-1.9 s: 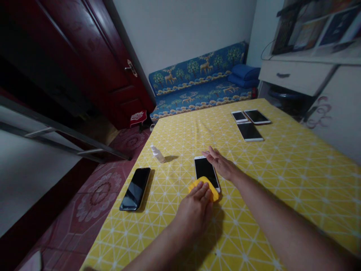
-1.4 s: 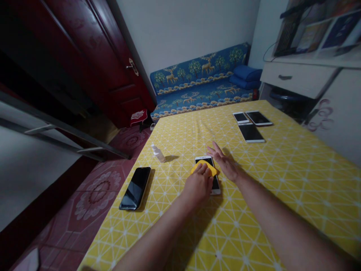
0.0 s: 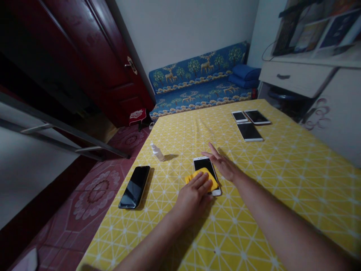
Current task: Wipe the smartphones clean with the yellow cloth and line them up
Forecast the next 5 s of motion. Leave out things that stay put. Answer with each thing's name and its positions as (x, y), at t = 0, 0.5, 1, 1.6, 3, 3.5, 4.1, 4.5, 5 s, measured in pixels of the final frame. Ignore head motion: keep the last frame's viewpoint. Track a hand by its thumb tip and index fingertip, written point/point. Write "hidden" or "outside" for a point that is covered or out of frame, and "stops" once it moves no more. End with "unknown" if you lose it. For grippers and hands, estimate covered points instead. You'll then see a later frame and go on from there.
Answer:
yellow cloth: (203, 180) (204, 182) (202, 180) (199, 177) (206, 178) (206, 178) (205, 178) (202, 175) (214, 168)
white smartphone: (207, 175) (207, 176) (209, 172) (195, 157) (272, 135) (268, 131) stops
left hand: (213, 196)/(216, 184) (203, 173)/(195, 159) unknown
right hand: (209, 155)/(206, 143) (210, 152)/(209, 143) (210, 152)/(208, 144) (207, 159)/(206, 161) (284, 139)/(284, 140) (279, 134)/(281, 135) (232, 147)/(231, 142) (204, 165)/(205, 157) (218, 157)/(215, 155)

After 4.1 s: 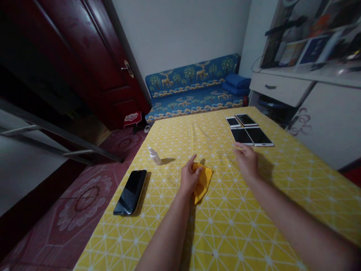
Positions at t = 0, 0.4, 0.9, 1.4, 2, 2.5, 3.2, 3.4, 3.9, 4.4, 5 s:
yellow cloth: (202, 181) (199, 179) (210, 171) (204, 171) (206, 170) (207, 170) (206, 168) (206, 167) (208, 168) (202, 166) (203, 170)
left hand: (202, 168)/(196, 154) (198, 161)/(192, 152) (202, 162)/(194, 152) (199, 163)/(195, 155) (204, 169)/(198, 156) (206, 170)/(200, 156) (203, 167)/(200, 158) (202, 166)/(200, 159) (201, 164)/(202, 164) (194, 160)/(195, 163) (196, 160)/(197, 164)
right hand: (227, 151)/(226, 146) (200, 169)/(202, 161) (214, 160)/(211, 159) (214, 160)/(217, 149) (210, 167)/(210, 156) (212, 165)/(212, 157) (212, 165)/(212, 155) (213, 164)/(212, 158) (215, 160)/(215, 160) (212, 161)/(209, 160) (211, 162)/(208, 168)

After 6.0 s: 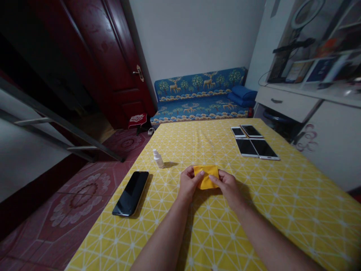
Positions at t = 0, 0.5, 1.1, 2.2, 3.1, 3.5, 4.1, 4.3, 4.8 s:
yellow cloth: (206, 177) (207, 177) (206, 179) (204, 177) (211, 175) (214, 172) stops
left hand: (206, 172)/(203, 170) (209, 176)/(203, 169) (208, 180)/(205, 171) (206, 176)/(204, 169) (209, 174)/(207, 173) (198, 170)/(197, 170) (141, 186)/(129, 173) (140, 191)/(124, 176) (140, 192)/(123, 176)
right hand: (209, 175)/(208, 174) (208, 176)/(208, 175) (207, 178)/(208, 175) (207, 177)/(205, 173) (213, 172)/(210, 169) (216, 169)/(216, 169) stops

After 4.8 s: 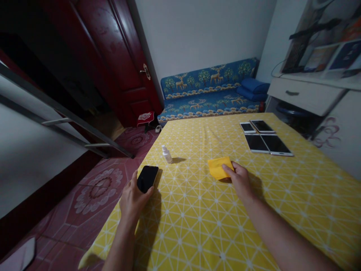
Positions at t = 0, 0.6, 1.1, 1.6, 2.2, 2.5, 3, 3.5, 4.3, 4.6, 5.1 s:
yellow cloth: (220, 168) (225, 165) (231, 163) (226, 163) (211, 176) (210, 176) (188, 166) stops
black smartphone: (144, 182) (200, 178) (212, 181) (214, 185) stops
left hand: (150, 185)/(135, 171) (205, 184)/(191, 164) (223, 185)/(206, 173) (210, 175)/(207, 170) (212, 178)/(205, 167) (213, 178)/(207, 174) (189, 165)/(186, 164) stops
right hand: (222, 165)/(222, 165) (228, 162)/(227, 163) (233, 161)/(233, 162) (227, 162)/(226, 162) (215, 174)/(213, 173) (214, 174)/(212, 174) (222, 167)/(220, 166) (222, 205)/(216, 163) (222, 213)/(212, 169) stops

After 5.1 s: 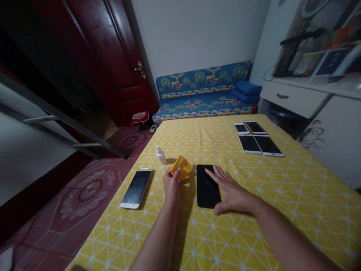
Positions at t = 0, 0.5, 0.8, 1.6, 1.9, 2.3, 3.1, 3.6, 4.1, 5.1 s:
yellow cloth: (181, 167) (184, 169) (196, 173) (202, 174) (205, 171) (209, 169) (195, 169) (201, 169) (203, 167) (199, 167)
left hand: (182, 167)/(179, 166) (186, 169)/(182, 168) (196, 179)/(193, 174) (201, 184)/(210, 174) (204, 180)/(215, 176) (208, 176)/(214, 172) (191, 177)/(201, 170) (194, 178)/(206, 170) (196, 174)/(207, 166) (192, 176)/(203, 167)
right hand: (216, 213)/(207, 170) (215, 213)/(207, 170) (217, 213)/(207, 170) (216, 213)/(208, 170) (216, 212)/(207, 168) (215, 212)/(208, 165) (213, 204)/(209, 170) (208, 189)/(208, 165) (210, 183)/(210, 163) (209, 187)/(209, 164)

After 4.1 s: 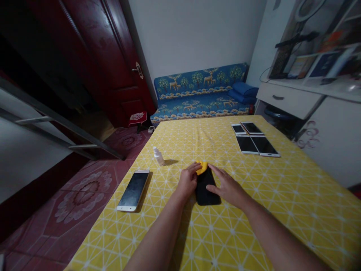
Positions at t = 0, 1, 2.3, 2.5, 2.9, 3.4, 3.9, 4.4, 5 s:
yellow cloth: (201, 168) (197, 168) (199, 188) (199, 195) (204, 200) (202, 177) (201, 168) (204, 175) (209, 198)
left hand: (194, 175)/(204, 167) (190, 177)/(200, 168) (192, 201)/(199, 187) (192, 210)/(199, 193) (198, 216)/(204, 198) (199, 189)/(203, 176) (200, 175)/(204, 168) (202, 187)/(208, 176) (205, 211)/(213, 200)
right hand: (207, 184)/(207, 164) (207, 188)/(206, 164) (209, 207)/(207, 168) (210, 208)/(207, 168) (211, 208)/(206, 168) (210, 209)/(207, 167) (210, 211)/(208, 165) (209, 210)/(208, 165) (213, 206)/(209, 165)

